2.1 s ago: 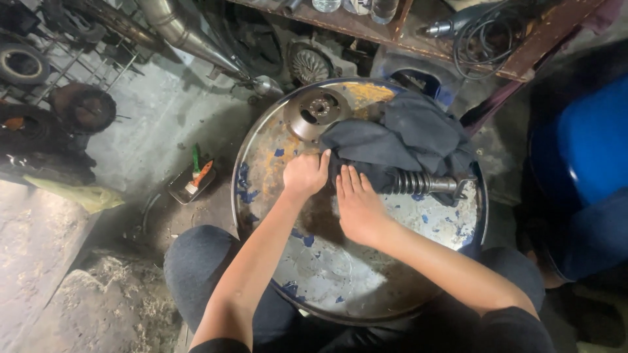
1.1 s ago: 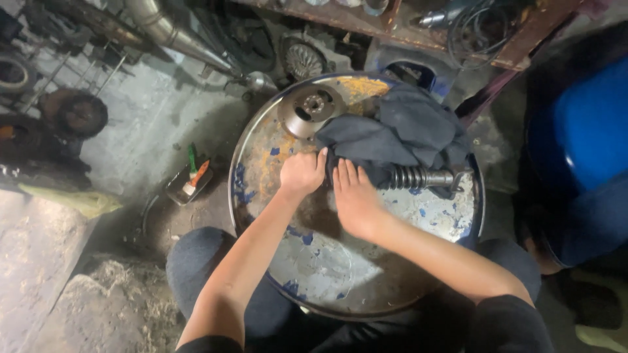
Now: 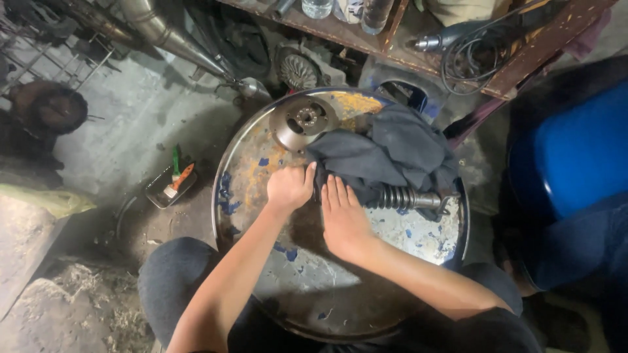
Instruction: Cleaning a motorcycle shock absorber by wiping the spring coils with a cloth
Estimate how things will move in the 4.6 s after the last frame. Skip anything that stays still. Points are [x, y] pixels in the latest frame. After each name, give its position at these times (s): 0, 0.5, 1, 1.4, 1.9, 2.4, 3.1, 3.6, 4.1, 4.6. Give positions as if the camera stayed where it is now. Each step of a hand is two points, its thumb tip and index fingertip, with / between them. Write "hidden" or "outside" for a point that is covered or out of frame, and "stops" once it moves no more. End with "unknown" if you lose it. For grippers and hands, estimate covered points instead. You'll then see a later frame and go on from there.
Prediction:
right hand: [327, 230]/[325, 189] [324, 240]/[323, 199] [328, 228]/[326, 186] [325, 232]/[324, 190] [324, 234]/[325, 193] [327, 229]/[325, 189] [321, 235]/[313, 187] [316, 242]/[308, 194] [321, 230]/[314, 183] [317, 239]/[308, 192]

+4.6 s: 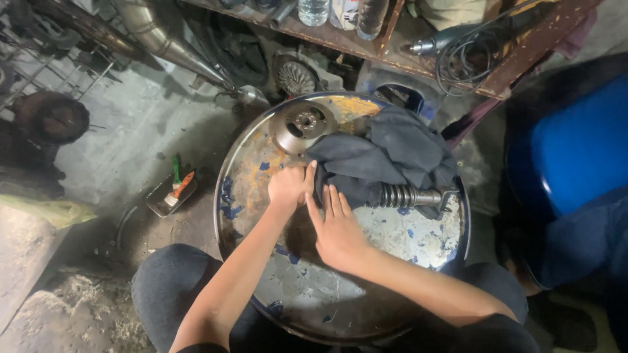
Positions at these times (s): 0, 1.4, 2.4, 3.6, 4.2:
right hand: [320, 242]/[309, 194] [323, 229]/[313, 184] [321, 230]/[317, 184] [319, 234]/[313, 188] [319, 245]/[307, 200]

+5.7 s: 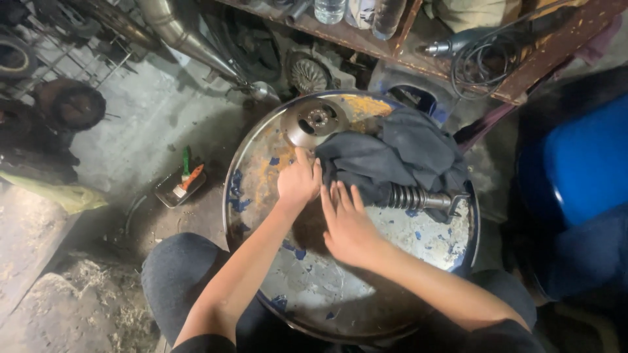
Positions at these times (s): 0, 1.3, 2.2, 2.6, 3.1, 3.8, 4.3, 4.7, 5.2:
left hand: [319, 163]/[308, 159] [326, 159]/[308, 136] [328, 159]/[309, 136] [327, 159]/[309, 137] [326, 160]/[311, 138] [325, 163]/[313, 142] unknown
right hand: [325, 235]/[323, 187] [339, 221]/[330, 183] [334, 231]/[328, 190] [333, 231]/[327, 191] [336, 223]/[329, 187] [332, 227]/[327, 189] stops

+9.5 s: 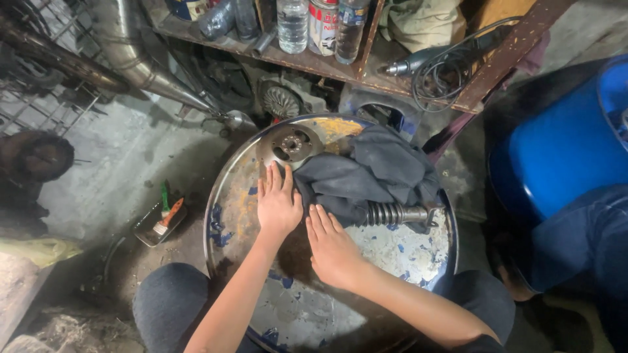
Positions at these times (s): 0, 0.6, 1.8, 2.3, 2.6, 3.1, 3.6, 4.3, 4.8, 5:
right hand: [314, 259]/[309, 220] [313, 250]/[307, 211] [312, 255]/[303, 218] [313, 251]/[304, 207] [312, 247]/[307, 205] [306, 259]/[300, 220] [317, 253]/[303, 218] [321, 242]/[304, 220] [319, 258]/[308, 218] [325, 242]/[313, 206]

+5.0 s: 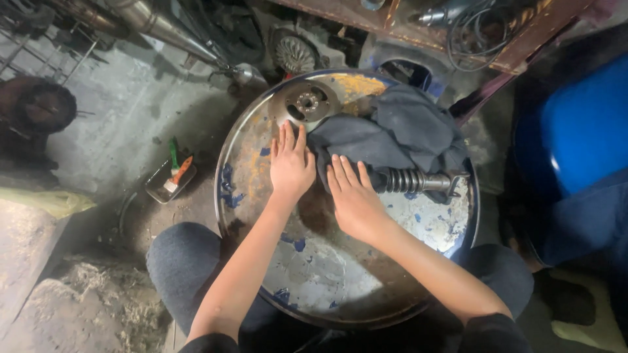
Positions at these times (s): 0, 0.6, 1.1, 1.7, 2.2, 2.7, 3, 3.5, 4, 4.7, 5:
coil-spring shock absorber: [374, 178] [374, 179] [373, 180] [373, 180] [373, 185] [369, 184] [372, 188] [371, 188] [370, 188] [375, 168] [377, 161]
left hand: [308, 152]/[303, 127] [291, 153]/[294, 128] [296, 153]/[297, 131] [309, 167]/[307, 163] [308, 174]/[304, 172] [275, 140]/[293, 145] [317, 174]/[326, 159] [295, 142]/[299, 139] [277, 124]/[279, 126] [257, 135]/[284, 130] [310, 154]/[306, 122]
right hand: [341, 207]/[330, 169] [334, 214]/[319, 177] [333, 214]/[319, 175] [332, 192]/[326, 167] [336, 203]/[325, 176] [332, 195]/[326, 174] [341, 172]/[328, 170] [353, 208]/[354, 185] [352, 200]/[351, 175] [358, 179]/[371, 149] [360, 171]/[377, 143]

